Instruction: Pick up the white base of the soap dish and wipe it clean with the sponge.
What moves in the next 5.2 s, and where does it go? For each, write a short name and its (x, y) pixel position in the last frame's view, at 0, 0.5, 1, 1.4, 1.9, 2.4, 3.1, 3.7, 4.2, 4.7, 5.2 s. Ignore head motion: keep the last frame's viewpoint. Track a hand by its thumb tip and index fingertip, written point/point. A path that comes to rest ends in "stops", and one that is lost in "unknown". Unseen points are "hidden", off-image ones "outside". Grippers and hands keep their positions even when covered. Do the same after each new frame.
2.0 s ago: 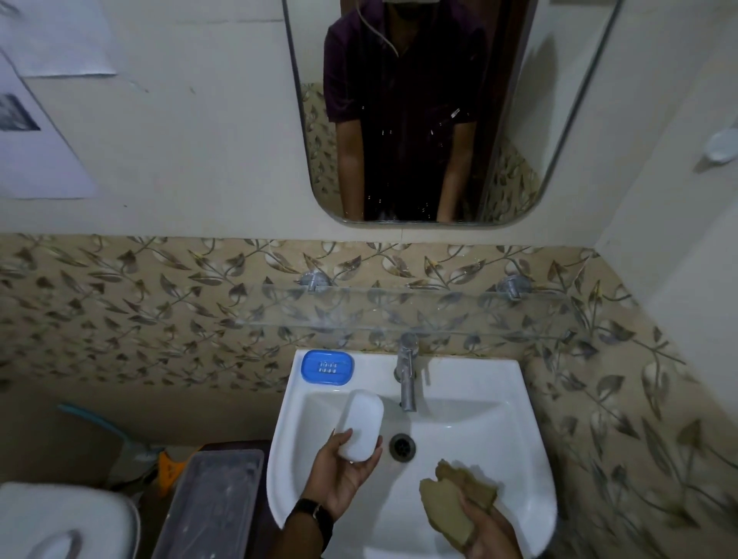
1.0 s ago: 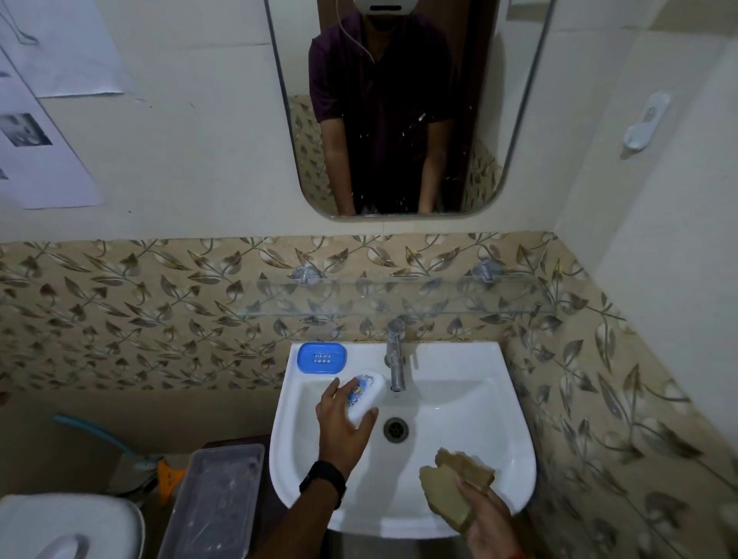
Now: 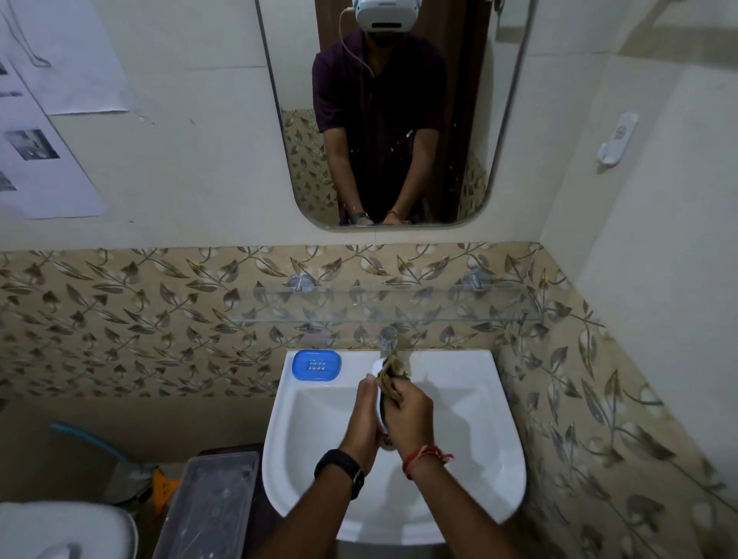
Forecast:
white soap dish half: (381, 392) (379, 380) (386, 379) (388, 383) (378, 385) (380, 384) (394, 373) (406, 364) (374, 343) (379, 345) (387, 353)
olive-green sponge cloth: (392, 378) (388, 385) (396, 381) (399, 387) (416, 388) (429, 399) (404, 380) (440, 361) (404, 370) (405, 372) (408, 338)
left hand: (371, 374)/(400, 377) (370, 369)/(395, 370) (376, 365)/(397, 363) (378, 372)/(395, 367) (365, 371)/(387, 370) (388, 388)/(366, 385) (376, 375)/(389, 382) (386, 379)/(397, 387) (361, 329)/(370, 327) (381, 346)/(384, 343) (394, 365)/(399, 368)
right hand: (381, 389)/(375, 391) (382, 398)/(377, 404) (396, 382)/(384, 376) (400, 385)/(395, 389) (426, 380)/(431, 394) (428, 403)/(421, 388) (398, 403)/(385, 370) (420, 353)/(424, 344) (398, 360)/(397, 345) (403, 367)/(406, 350) (400, 347)/(397, 330)

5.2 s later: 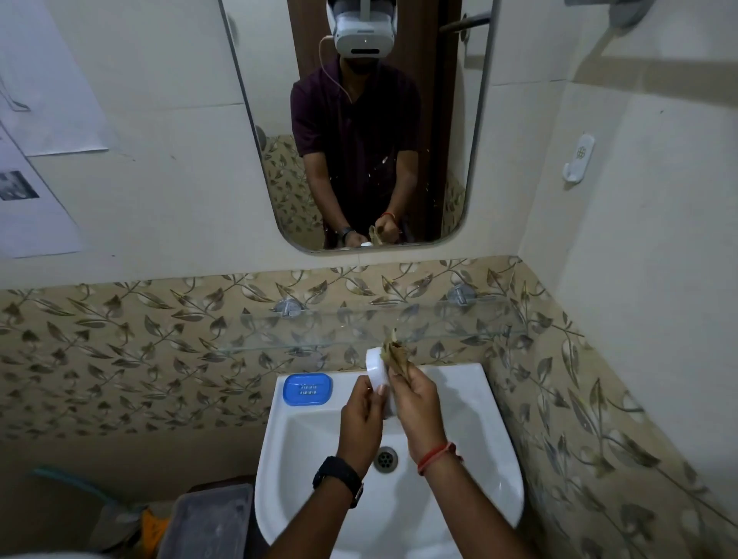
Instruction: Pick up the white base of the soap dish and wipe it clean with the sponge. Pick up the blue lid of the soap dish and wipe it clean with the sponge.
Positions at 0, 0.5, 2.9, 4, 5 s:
white soap dish half: (377, 373) (364, 369) (349, 379) stops
blue perforated soap dish half: (308, 390) (308, 390) hidden hidden (368, 428)
olive-green sponge cloth: (395, 358) (383, 383) hidden hidden (380, 385)
left hand: (383, 386)/(388, 389) (363, 382)/(372, 378) unknown
right hand: (388, 368)/(384, 351) (377, 396)/(374, 377) unknown

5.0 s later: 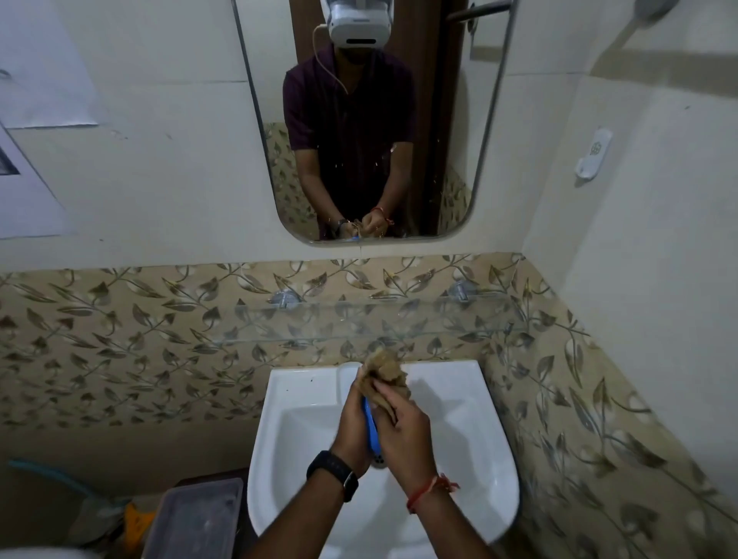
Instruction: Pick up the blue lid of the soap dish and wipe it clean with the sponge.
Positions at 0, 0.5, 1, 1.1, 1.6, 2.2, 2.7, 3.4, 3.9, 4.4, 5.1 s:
blue perforated soap dish half: (371, 424) (368, 426) (362, 417) (368, 418) (369, 400) (365, 389) (370, 390) (367, 389) (359, 374) (347, 382) (331, 375)
olive-green sponge cloth: (383, 380) (382, 393) (374, 420) (380, 417) (379, 400) (375, 415) (374, 424) (367, 367) (393, 357) (365, 401) (384, 372)
left hand: (365, 371)/(393, 369) (360, 368)/(382, 363) (351, 373)/(373, 364) (360, 375)/(379, 365) (358, 360)/(380, 350) (351, 347)/(371, 337) (365, 352)/(382, 340) (353, 346)/(376, 335) (343, 330)/(369, 325) (332, 339)/(356, 332) (309, 337)/(340, 328)
right hand: (371, 399)/(365, 371) (383, 417)/(358, 406) (383, 413)/(380, 404) (373, 420)/(381, 402) (376, 407)/(365, 391) (386, 422)/(379, 428) (379, 424)/(374, 434) (362, 363)/(355, 358) (412, 360)/(393, 354) (387, 407)/(358, 399) (411, 357)/(384, 353)

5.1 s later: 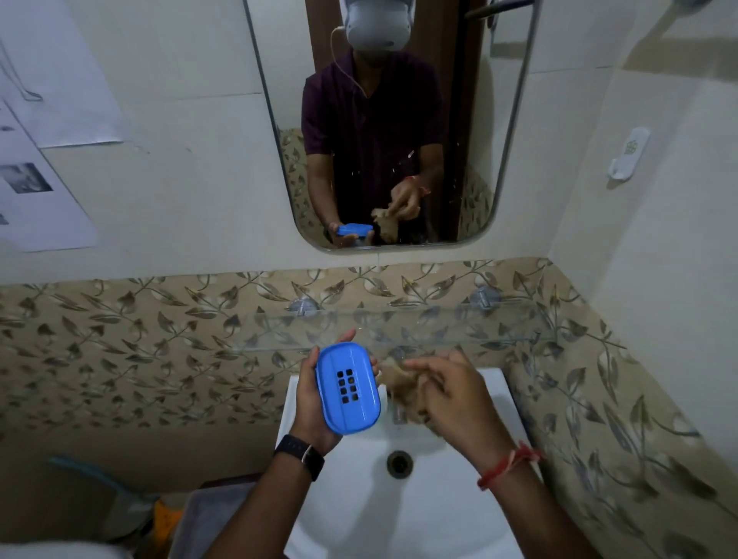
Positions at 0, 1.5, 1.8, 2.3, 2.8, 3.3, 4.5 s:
blue perforated soap dish half: (348, 387) (383, 360) (377, 350) (381, 376) (381, 390) (399, 382) (357, 377)
olive-green sponge cloth: (402, 386) (404, 348) (394, 359) (401, 370) (388, 360) (427, 396) (401, 419)
left hand: (326, 348)/(358, 339) (386, 347)/(412, 346) (359, 330)/(400, 334) (362, 345)/(399, 366) (372, 355)/(386, 391) (391, 368)/(401, 386) (347, 353)/(345, 351)
right hand: (431, 371)/(403, 367) (394, 352)/(400, 328) (392, 370)/(391, 356) (419, 365)/(411, 354) (404, 369)/(387, 357) (423, 369)/(410, 369) (412, 416)/(398, 407)

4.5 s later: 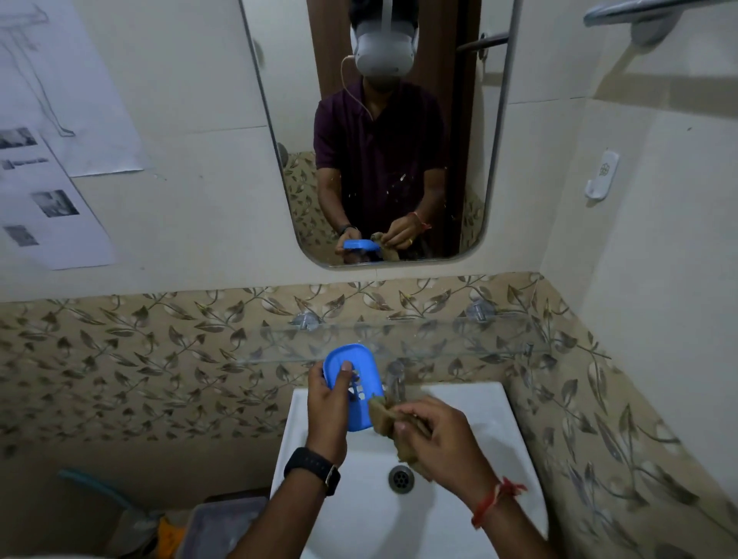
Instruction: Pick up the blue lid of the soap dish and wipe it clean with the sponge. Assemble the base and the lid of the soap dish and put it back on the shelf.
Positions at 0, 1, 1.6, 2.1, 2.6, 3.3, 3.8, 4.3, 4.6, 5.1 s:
white soap dish half: hidden hidden (373, 397) (373, 397) (373, 397) (373, 397) (364, 431) (390, 458) (402, 395) (397, 391)
blue perforated soap dish half: (354, 386) (364, 421) (355, 425) (345, 417) (344, 408) (336, 408) (331, 408) (342, 412) (364, 408) (385, 401)
olive-green sponge cloth: (390, 423) (361, 412) (430, 450) (462, 398) stops
left hand: (344, 363)/(343, 362) (362, 391)/(378, 392) (336, 397)/(360, 401) (331, 387)/(349, 392) (331, 377)/(354, 383) (317, 380)/(342, 384) (314, 380)/(340, 385) (323, 384)/(349, 387) (345, 377)/(367, 382) (366, 363)/(411, 372)
right hand: (404, 423)/(390, 414) (373, 422)/(359, 429) (428, 439)/(423, 439) (466, 391)/(468, 388) unknown

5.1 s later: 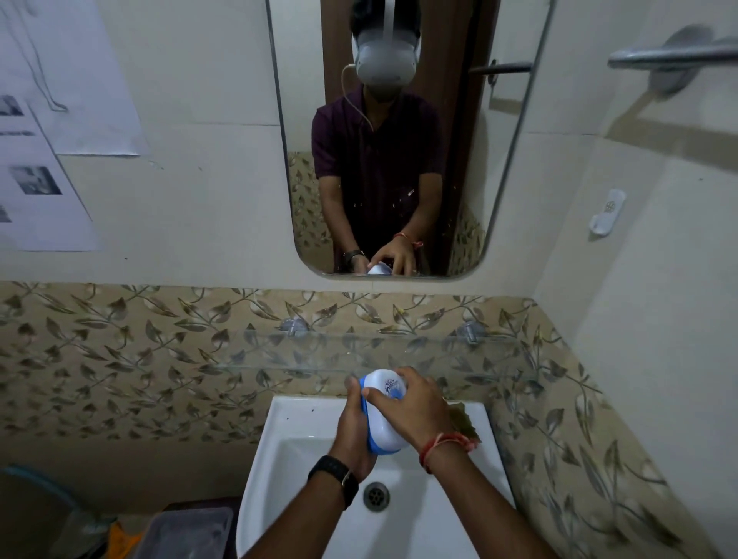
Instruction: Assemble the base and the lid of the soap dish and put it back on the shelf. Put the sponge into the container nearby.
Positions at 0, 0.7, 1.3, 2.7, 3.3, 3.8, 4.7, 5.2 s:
white soap dish half: (386, 409) (376, 402) (398, 371) (387, 333) (380, 335) (380, 335) (380, 335) hidden
blue perforated soap dish half: (371, 417) (362, 415) (400, 402) (387, 354) (380, 352) (380, 352) (380, 352) hidden
olive-green sponge cloth: (462, 422) (462, 422) (462, 422) (462, 422) (462, 422) (452, 417) outside (141, 520)
left hand: (356, 378)/(400, 390) (367, 375)/(393, 378) (378, 370)/(379, 371) (380, 340)/(367, 328) (448, 468)/(448, 470) (450, 441)/(453, 448) outside (143, 538)/(145, 513)
right hand: (367, 388)/(391, 371) (365, 390)/(385, 358) (425, 378)/(431, 374) (402, 341)/(414, 317) (477, 492)/(475, 485) (494, 541)/(490, 520) outside/(179, 550) (159, 540)/(174, 515)

